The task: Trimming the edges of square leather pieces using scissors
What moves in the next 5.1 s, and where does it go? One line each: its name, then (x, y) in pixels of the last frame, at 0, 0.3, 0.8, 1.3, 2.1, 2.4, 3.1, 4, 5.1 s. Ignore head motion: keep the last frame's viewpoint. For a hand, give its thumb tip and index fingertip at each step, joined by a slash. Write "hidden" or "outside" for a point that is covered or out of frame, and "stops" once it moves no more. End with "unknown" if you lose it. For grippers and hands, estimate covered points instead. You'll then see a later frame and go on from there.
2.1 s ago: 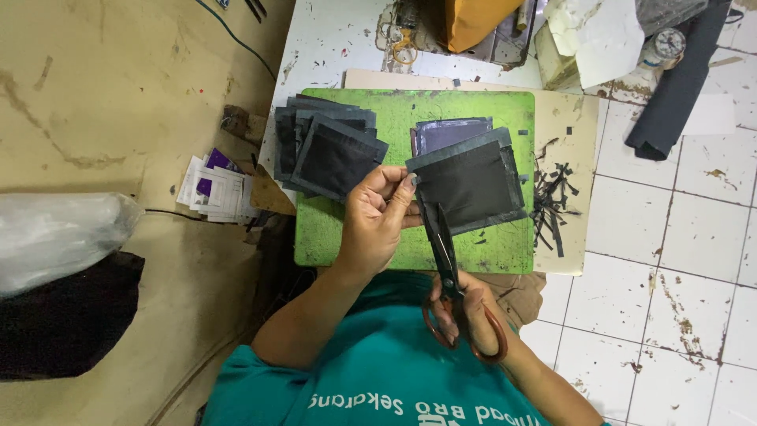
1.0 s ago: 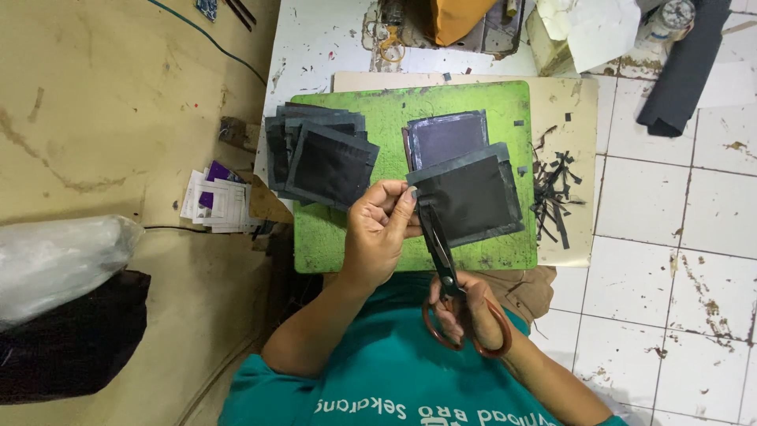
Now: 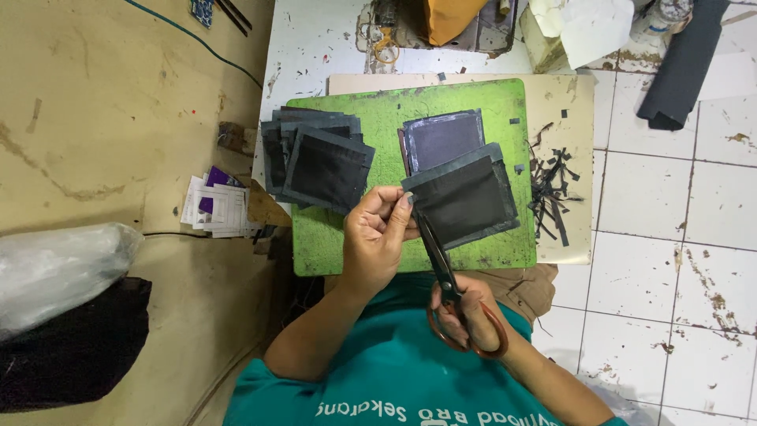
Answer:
scissors with red-brown handles: (451, 291) (452, 291) (454, 290) (454, 291) (450, 289) (452, 292) (452, 290) (465, 231) (485, 225)
black square leather piece: (462, 198) (463, 201) (465, 200) (464, 200) (466, 208) (468, 212) (474, 217) (452, 217) (449, 220)
left hand: (408, 202)/(410, 202) (413, 206)/(415, 206) (414, 204)/(417, 205) (413, 206)/(415, 205) (416, 213)/(420, 213) (418, 213)/(422, 211) (424, 218)/(433, 214) (423, 217)/(428, 213) (420, 221)/(430, 220)
right hand: (472, 292)/(429, 308) (479, 292)/(431, 306) (477, 292)/(432, 305) (475, 292)/(431, 307) (463, 293)/(427, 303) (471, 291)/(428, 307) (470, 287)/(432, 303) (432, 231)/(444, 218) (445, 222)/(456, 212)

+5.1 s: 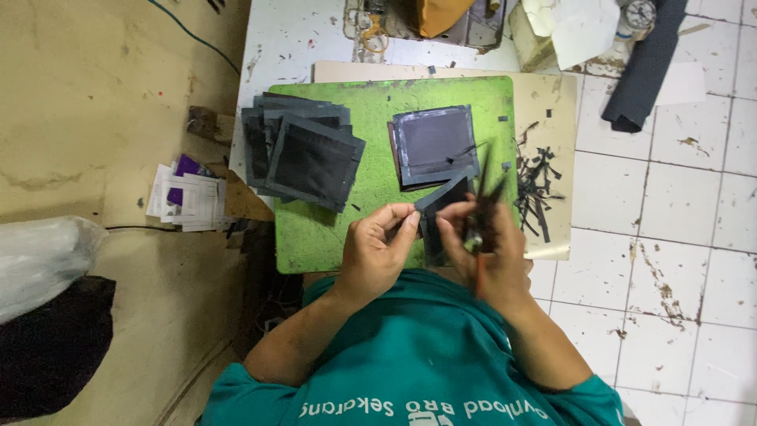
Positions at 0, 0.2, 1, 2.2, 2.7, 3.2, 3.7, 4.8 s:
scissors with red-brown handles: (483, 221) (476, 266) (451, 284) (483, 276) (490, 234) (498, 227) (466, 255) (449, 284)
black square leather piece: (445, 215) (449, 212) (463, 212) (451, 219) (448, 217) (467, 211) (447, 220) (459, 226)
left hand: (417, 216)/(426, 215) (407, 211)/(415, 207) (419, 219)/(430, 214) (413, 216)/(420, 216) (412, 219)/(412, 206) (438, 243)/(451, 226) (409, 212)/(413, 196) (420, 214)/(426, 203)
right hand: (442, 218)/(454, 208) (482, 270)/(447, 266) (474, 283)/(431, 303) (499, 281)/(459, 292) (453, 235)/(459, 229) (457, 231)/(474, 220) (451, 267)/(440, 259) (481, 286)/(428, 290)

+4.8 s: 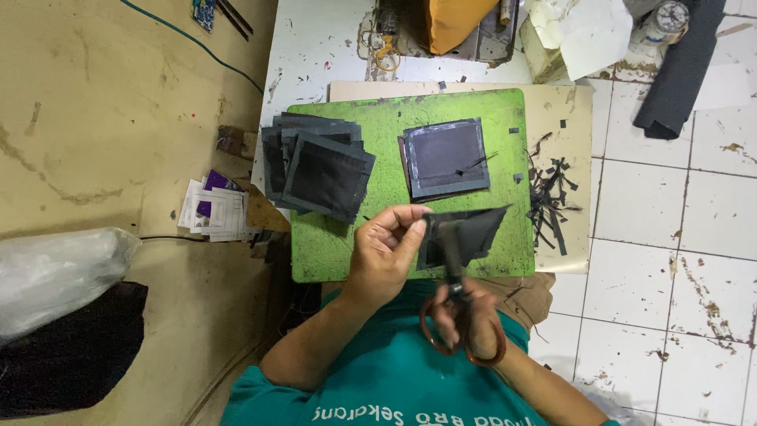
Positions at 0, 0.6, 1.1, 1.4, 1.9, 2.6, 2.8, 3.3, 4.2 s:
scissors with red-brown handles: (458, 293) (478, 323) (464, 305) (460, 306) (455, 307) (459, 311) (459, 314) (456, 311) (484, 319)
black square leather piece: (462, 235) (458, 228) (467, 238) (467, 240) (469, 238) (465, 237) (465, 238) (486, 245) (482, 255)
left hand: (423, 224)/(430, 213) (424, 238)/(439, 221) (421, 231)/(432, 213) (423, 228)/(433, 222) (425, 229)/(435, 226) (422, 234)/(431, 229) (424, 233)/(432, 228) (432, 239)/(438, 237) (431, 253)/(436, 241)
right hand: (489, 296)/(437, 299) (516, 336)/(453, 334) (499, 301)/(444, 319) (496, 304)/(440, 320) (487, 308)/(436, 320) (494, 314)/(438, 325) (498, 311)/(441, 327) (486, 320)/(433, 316) (518, 327)/(461, 332)

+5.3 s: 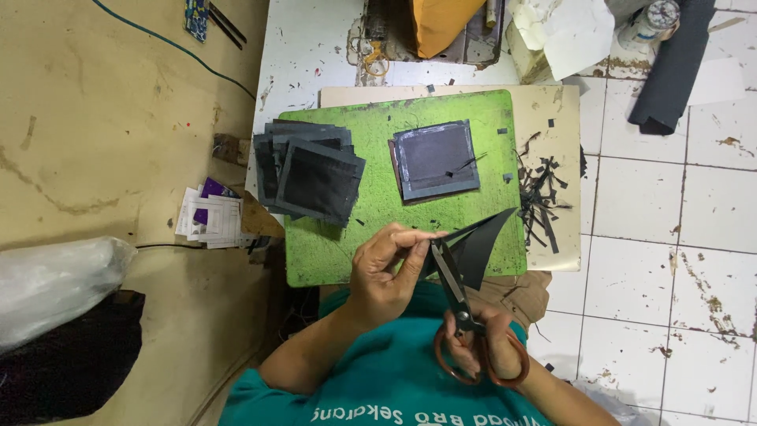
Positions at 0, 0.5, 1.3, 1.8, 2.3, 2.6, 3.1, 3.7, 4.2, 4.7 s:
scissors with red-brown handles: (466, 319) (464, 319) (484, 314) (483, 309) (520, 257) (490, 263) (492, 261) (505, 256) (495, 270) (491, 313)
black square leather piece: (472, 247) (467, 248) (462, 244) (458, 240) (462, 274) (461, 285) (439, 272) (440, 295) (441, 301) (436, 296)
left hand: (427, 246)/(438, 234) (424, 244)/(433, 236) (426, 245)/(435, 239) (426, 240)/(433, 234) (438, 259)/(449, 257) (437, 263)/(442, 261) (439, 263)/(445, 254) (440, 272)/(449, 259) (432, 263)/(439, 246) (430, 267)/(435, 251)
right hand: (501, 314)/(446, 336) (474, 317)/(441, 335) (517, 310)/(468, 339) (501, 308)/(465, 331) (467, 274)/(485, 251) (446, 281)/(473, 269) (452, 256)/(467, 258) (451, 255)/(467, 246) (455, 263)/(475, 258) (469, 313)/(470, 287)

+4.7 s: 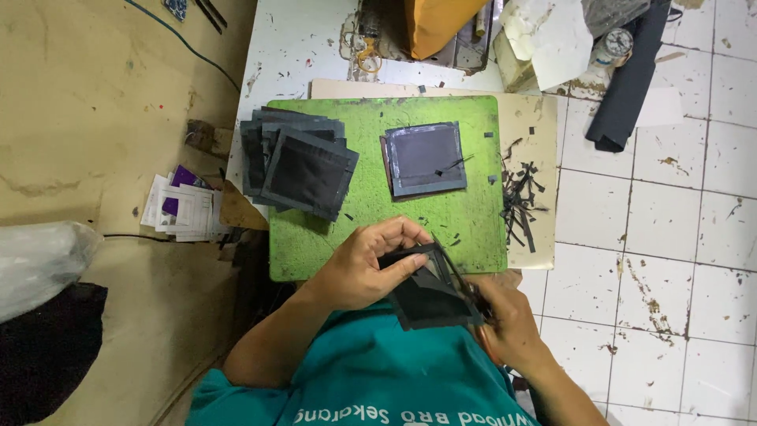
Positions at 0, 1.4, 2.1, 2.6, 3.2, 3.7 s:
scissors with red-brown handles: (478, 308) (502, 261) (485, 250) (470, 253) (472, 295) (563, 305)
black square leather piece: (428, 290) (434, 280) (429, 282) (387, 244) (293, 163) (293, 163)
left hand: (426, 261)/(430, 245) (426, 254)/(434, 248) (435, 257)/(436, 252) (358, 220)/(361, 228) (464, 238)/(464, 230) (457, 161)/(450, 145)
right hand: (457, 308)/(457, 283) (460, 257)/(478, 250) (432, 260)/(456, 241) (431, 265)/(445, 254) (485, 304)/(453, 309) (586, 311)/(536, 306)

